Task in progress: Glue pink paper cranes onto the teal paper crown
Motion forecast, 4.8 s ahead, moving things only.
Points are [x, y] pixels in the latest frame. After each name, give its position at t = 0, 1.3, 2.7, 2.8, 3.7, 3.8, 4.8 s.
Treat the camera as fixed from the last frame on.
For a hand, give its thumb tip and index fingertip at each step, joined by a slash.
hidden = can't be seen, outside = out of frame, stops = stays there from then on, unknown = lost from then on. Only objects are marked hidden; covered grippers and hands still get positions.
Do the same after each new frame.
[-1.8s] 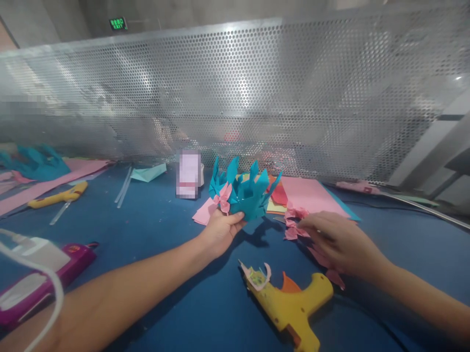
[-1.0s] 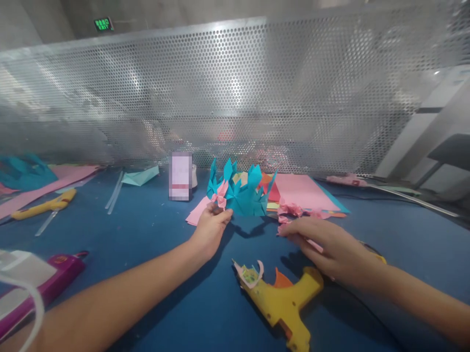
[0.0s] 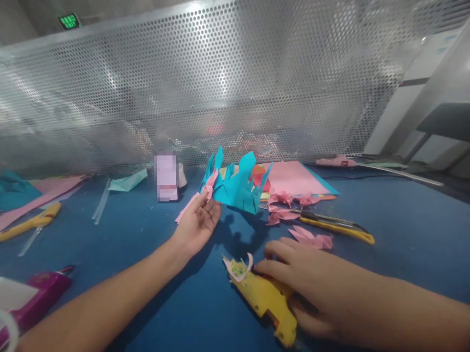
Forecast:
pink paper crane: [210, 187] [224, 193] [224, 207] [224, 207] [224, 208] [223, 206] [219, 199]
left hand: [206, 193]/[207, 195] [228, 203]/[226, 203] [235, 210]/[231, 213] [235, 210]/[231, 213] [240, 218]/[233, 213] [240, 220]/[234, 211] [222, 205]/[217, 205]

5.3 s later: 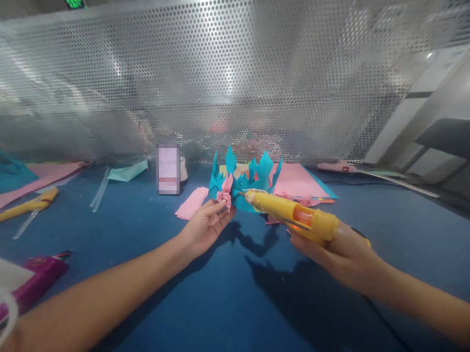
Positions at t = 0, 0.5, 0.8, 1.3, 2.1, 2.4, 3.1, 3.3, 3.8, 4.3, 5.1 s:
teal paper crown: [245, 183] [256, 189] [256, 188] [256, 189] [257, 188] [249, 186] [240, 185] [234, 183] [229, 175] [230, 171] [233, 176]
yellow hot glue gun: [294, 214] [277, 240] [277, 242] [279, 244] [277, 244] [275, 250] [269, 261] [268, 264] [256, 270] [260, 268] [260, 268]
pink paper crane: [225, 192] [229, 193] [230, 193] [231, 193] [231, 192] [227, 189] [219, 189] [218, 189] [217, 181] [227, 187] [235, 193]
left hand: [226, 202]/[224, 199] [229, 201]/[231, 199] [230, 203]/[233, 200] [231, 203]/[233, 199] [232, 202]/[232, 199] [228, 198]/[229, 196] [227, 196]/[223, 197] [227, 196]/[221, 197] [227, 190]/[218, 187] [236, 198]/[222, 188] [246, 202]/[230, 189]
right hand: [293, 233]/[284, 233] [288, 250]/[272, 231] [288, 251]/[274, 233] [289, 253]/[277, 239] [286, 254]/[274, 241] [287, 256]/[271, 240] [302, 265]/[268, 243] [301, 265]/[266, 243] [285, 275]/[256, 256] [241, 191]/[236, 156] [249, 192]/[237, 141]

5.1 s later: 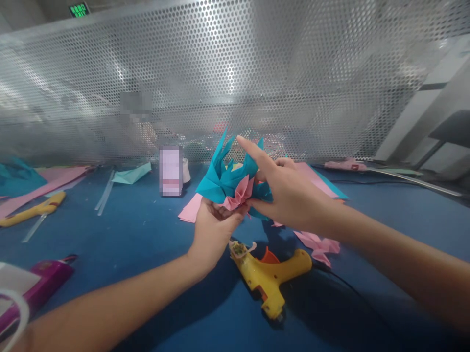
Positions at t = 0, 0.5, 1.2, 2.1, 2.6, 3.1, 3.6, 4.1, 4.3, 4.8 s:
teal paper crown: [236, 178] [237, 178] [238, 178] [238, 178] [245, 167] [232, 191] [232, 191] [232, 191] [232, 191] [233, 181]
pink paper crane: [239, 196] [239, 194] [239, 194] [240, 195] [248, 184] [231, 209] [231, 209] [231, 209] [231, 209] [231, 201]
left hand: [250, 204]/[233, 191] [249, 204]/[232, 188] [246, 205]/[237, 186] [246, 208]/[236, 183] [229, 196]/[218, 188] [206, 197]/[196, 187] [209, 205]/[203, 196] [219, 212]/[215, 202] [228, 210]/[215, 188] [228, 203]/[226, 170]
right hand: [253, 194]/[239, 141] [255, 197]/[237, 143] [252, 200]/[231, 153] [253, 198]/[229, 155] [254, 186]/[239, 144] [252, 187]/[232, 165] [295, 218]/[291, 217] [301, 218]/[297, 210] [292, 215]/[288, 210] [234, 200]/[232, 188]

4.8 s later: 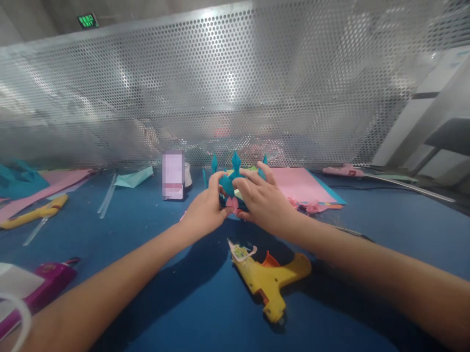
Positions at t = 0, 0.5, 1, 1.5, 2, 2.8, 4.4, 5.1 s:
teal paper crown: [235, 186] [243, 178] [246, 175] [246, 176] [247, 186] stops
pink paper crane: [233, 205] [238, 198] [239, 185] [236, 186] [231, 187] [227, 191] stops
pink paper crane: [283, 222] [283, 222] [283, 222] [283, 222] [283, 222] [283, 221] [267, 234] [266, 235]
left hand: [229, 208]/[228, 175] [236, 202]/[237, 169] [249, 203]/[244, 203] [243, 200]/[238, 200] [240, 199]/[236, 200] [234, 198]/[233, 200] [235, 204]/[235, 204] [235, 204]/[235, 205]
right hand: [236, 205]/[234, 192] [247, 198]/[252, 199] [250, 192]/[258, 189] [246, 196]/[254, 192] [247, 182]/[251, 173] [290, 220]/[286, 220] [283, 226]/[285, 235] unknown

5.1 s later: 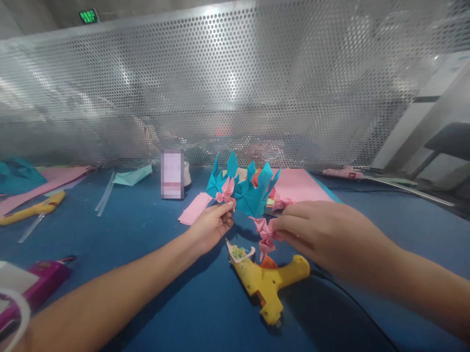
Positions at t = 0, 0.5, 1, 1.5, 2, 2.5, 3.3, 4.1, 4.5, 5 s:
teal paper crown: [244, 189] [242, 190] [241, 199] stops
pink paper crane: [226, 193] [223, 194] [227, 225] hidden hidden hidden [227, 209] stops
pink paper crane: [263, 236] [262, 236] [260, 237] [258, 244] [261, 251] [256, 234] [260, 252] [269, 262] [266, 256] [263, 248]
left hand: [233, 204]/[233, 205] [230, 204]/[232, 206] [235, 213]/[229, 227] [259, 248]/[259, 247] [262, 249]/[263, 251] [245, 235]/[247, 238] [247, 254]/[254, 250] [256, 261]/[263, 256] [250, 245]/[256, 251] [255, 242]/[261, 242]

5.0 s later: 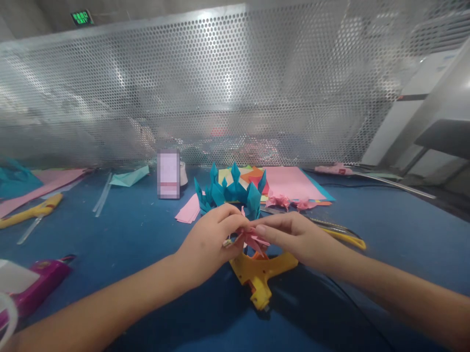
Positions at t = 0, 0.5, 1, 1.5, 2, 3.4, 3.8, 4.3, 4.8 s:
yellow hot glue gun: [258, 271] [258, 271] [258, 271] [264, 260] [298, 224] [293, 226] [293, 223] [292, 228] [288, 225]
pink paper crane: [251, 238] [242, 222] [224, 206] [217, 201] [235, 223] [235, 227] [236, 228] [234, 225] [233, 223]
left hand: [245, 234]/[250, 234] [237, 222]/[241, 224] [227, 206]/[226, 209] [220, 203]/[219, 202] [236, 226]/[238, 221] [235, 228]/[237, 226] [237, 229]/[241, 228] [236, 227]/[238, 225] [233, 225]/[237, 222]
right hand: [250, 230]/[246, 246] [249, 223]/[238, 226] [265, 287]/[238, 239] [290, 264]/[266, 253] [293, 242]/[279, 247] [287, 241]/[292, 260] [286, 239]/[292, 257] [285, 246]/[293, 266] [281, 239]/[272, 246]

